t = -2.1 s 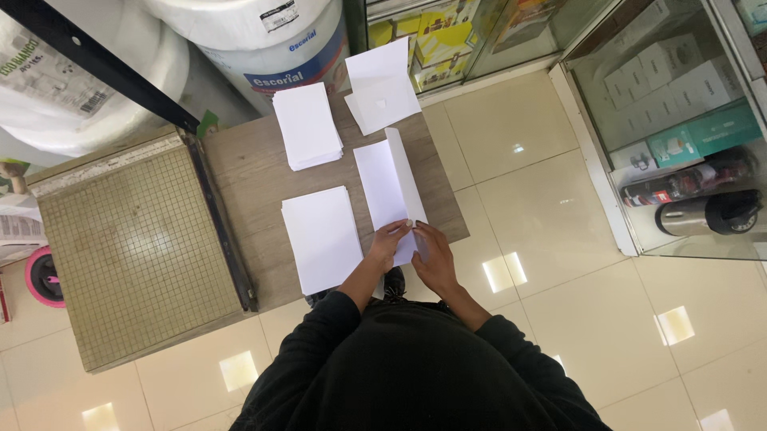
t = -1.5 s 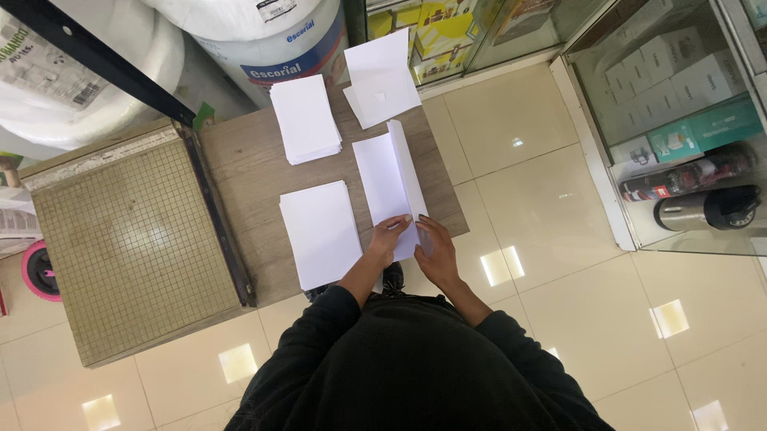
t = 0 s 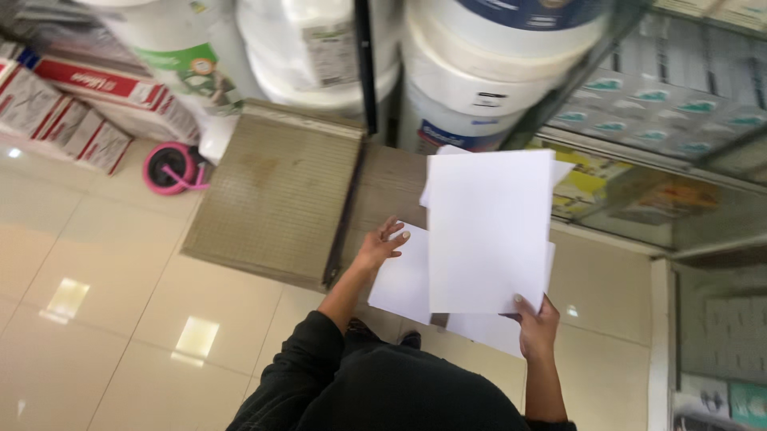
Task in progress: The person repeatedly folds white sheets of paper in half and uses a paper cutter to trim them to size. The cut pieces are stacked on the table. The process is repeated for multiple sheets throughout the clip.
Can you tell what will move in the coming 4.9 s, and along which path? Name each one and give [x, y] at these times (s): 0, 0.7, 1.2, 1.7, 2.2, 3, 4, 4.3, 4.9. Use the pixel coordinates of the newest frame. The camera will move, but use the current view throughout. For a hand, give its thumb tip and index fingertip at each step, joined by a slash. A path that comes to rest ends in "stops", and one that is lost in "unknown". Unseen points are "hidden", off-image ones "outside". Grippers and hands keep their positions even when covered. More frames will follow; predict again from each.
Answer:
white paper sheets: [489, 231] [262, 183] [309, 183] [345, 179] [356, 175] stops
left hand: [406, 234]/[394, 218] [230, 213]/[231, 214] [274, 207]/[276, 214] [282, 192]/[281, 172] [295, 188]/[307, 156] [295, 188]/[306, 152] [293, 190]/[304, 154] stops
right hand: [515, 296]/[520, 287] [362, 211]/[369, 208] [354, 214]/[370, 216] [395, 202]/[414, 191] [407, 199]/[422, 184] [408, 197]/[418, 182] [407, 200]/[420, 187] [404, 202]/[416, 189] [404, 187]/[415, 172]

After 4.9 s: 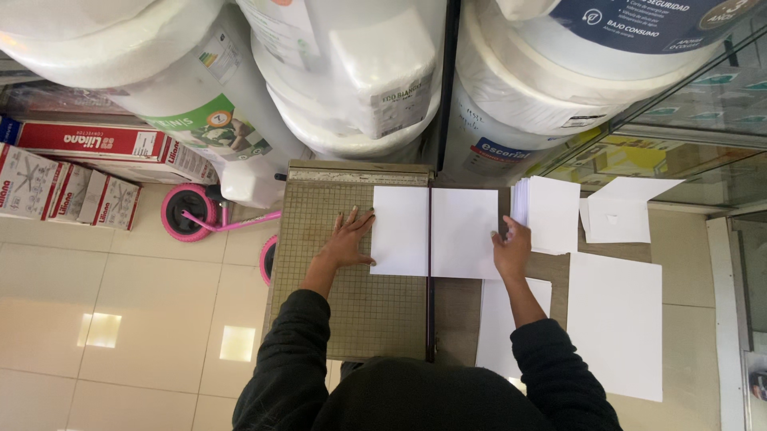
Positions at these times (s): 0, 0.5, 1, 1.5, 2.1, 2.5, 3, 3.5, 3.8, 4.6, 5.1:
black paper cutter blade arm: [448, 81] [448, 81] [440, 18] [447, 284] [438, 295] [444, 310] [446, 88] stops
white paper sheets: [434, 232] [431, 230] [422, 231] [432, 240] [438, 243] [409, 239] [405, 238] [419, 250] [467, 242] [468, 234] [507, 306]
left hand: [375, 266]/[376, 218] [375, 260]/[376, 214] [374, 260]/[373, 212] [379, 267]/[379, 223] [376, 276]/[376, 228] [375, 273]/[377, 227] [379, 269]/[382, 228] [400, 284]/[404, 243] [438, 279]/[442, 248] [483, 256]/[448, 235] [508, 296]/[476, 274]
right hand: [494, 234]/[505, 216] [492, 117]/[508, 92] outside [451, 340]/[470, 330] [435, 420]/[446, 417] [436, 382]/[451, 371] [442, 73]/[451, 19] [444, 279]/[451, 278] [490, 273]/[493, 273] [488, 259]/[492, 258] [532, 333]/[536, 325]

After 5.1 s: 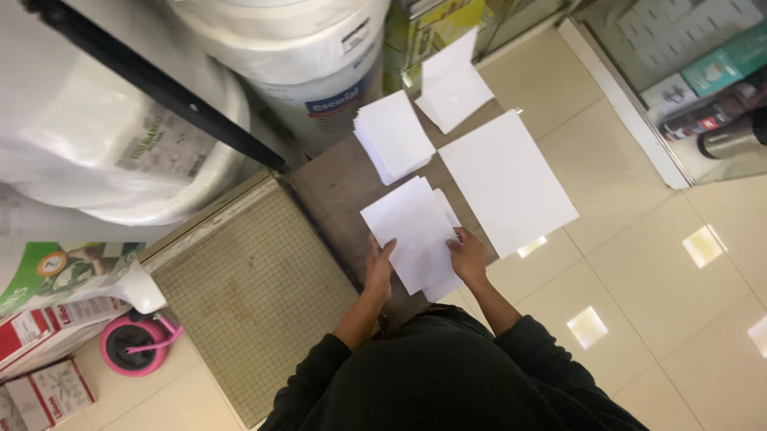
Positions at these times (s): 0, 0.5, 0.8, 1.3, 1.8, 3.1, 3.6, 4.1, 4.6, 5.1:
white paper sheets: [410, 235] [428, 246] hidden hidden hidden hidden hidden hidden hidden hidden
left hand: [394, 232]/[365, 229] [427, 252]/[404, 241] [480, 255]/[478, 239] [517, 232]/[511, 218] [526, 231]/[517, 215] [527, 233]/[520, 220] [528, 234]/[522, 221] [530, 234]/[523, 223] [530, 233]/[523, 221] [506, 229]/[504, 216]
right hand: [448, 239]/[448, 230] [465, 251]/[478, 232] [537, 220]/[566, 206] [549, 218]/[565, 210] [557, 226]/[584, 219] [571, 224]/[582, 220] [572, 226]/[582, 223] [575, 227]/[581, 224] [581, 229]/[585, 227] [564, 226]/[568, 228]

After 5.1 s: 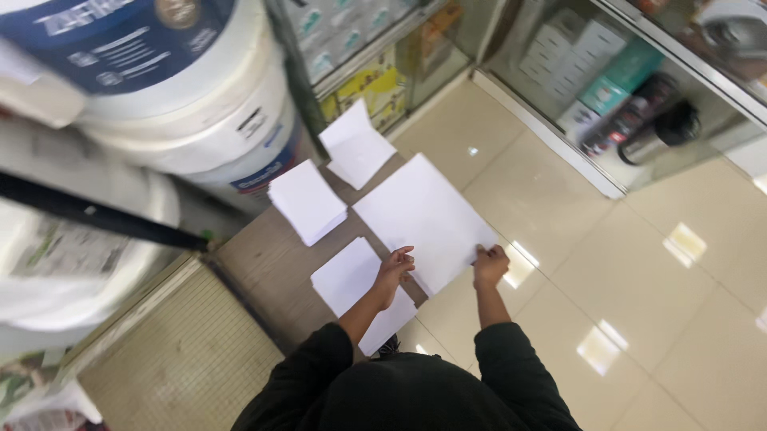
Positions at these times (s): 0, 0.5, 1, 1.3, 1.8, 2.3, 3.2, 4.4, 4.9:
white paper sheets: [428, 224] [352, 246] [195, 374] [191, 389] [194, 370] [199, 351] [237, 296] [246, 291] [248, 290]
left hand: [413, 260]/[412, 248] [256, 294]/[265, 283] outside outside outside outside/[132, 422] [186, 373]/[178, 360] [205, 375]/[169, 336] [208, 373]/[173, 334]
right hand: [480, 247]/[485, 248] [410, 249]/[419, 255] [273, 297]/[274, 289] [271, 304]/[273, 300] [276, 304]/[279, 301] [272, 301]/[278, 293] [301, 283]/[304, 265] [317, 273]/[319, 257] [317, 273]/[319, 258]

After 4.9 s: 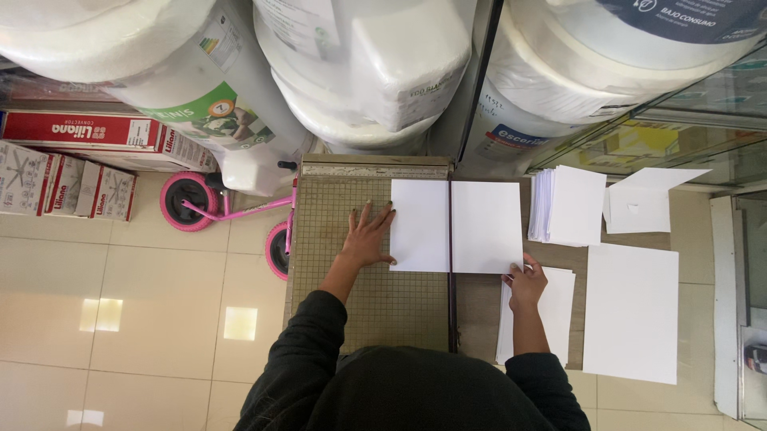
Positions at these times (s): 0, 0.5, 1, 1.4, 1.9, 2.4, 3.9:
black paper cutter blade arm: [479, 79] [479, 79] [479, 79] [487, 9] [510, 267] [476, 317] [494, 91]
white paper sheets: [455, 226] [458, 226] [456, 227] [451, 229] [453, 239] [461, 239] [427, 235]
right hand: [513, 265]/[524, 254] [515, 263]/[525, 253] [523, 106]/[540, 83] outside [510, 283]/[552, 271] outside [478, 92]/[518, 38]

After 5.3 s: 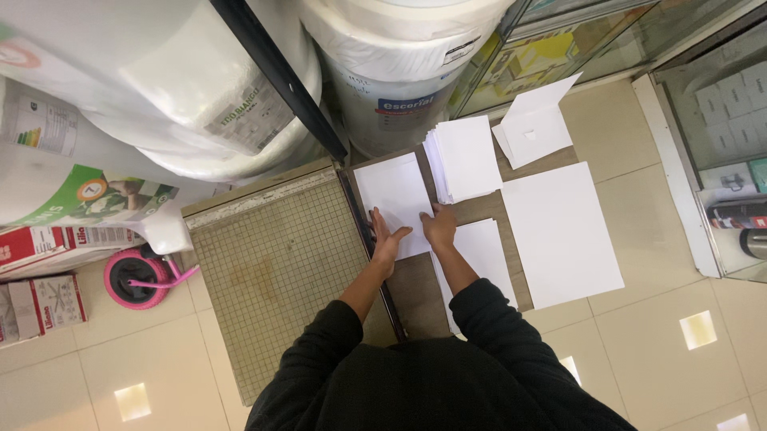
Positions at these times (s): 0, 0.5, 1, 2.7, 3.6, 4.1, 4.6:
white paper sheets: [394, 205] [419, 226] [468, 273] [464, 273] [471, 267] hidden hidden
left hand: [413, 224]/[373, 204] [421, 239]/[378, 214] [452, 284]/[422, 263] [405, 323]/[415, 299] [449, 267]/[433, 287] [474, 268]/[455, 260] [543, 260]/[528, 252]
right hand: [421, 212]/[432, 205] [457, 236]/[459, 230] [499, 284]/[509, 277] [493, 271]/[505, 262] [493, 279]/[503, 270] [567, 286]/[582, 274] [590, 276]/[604, 259]

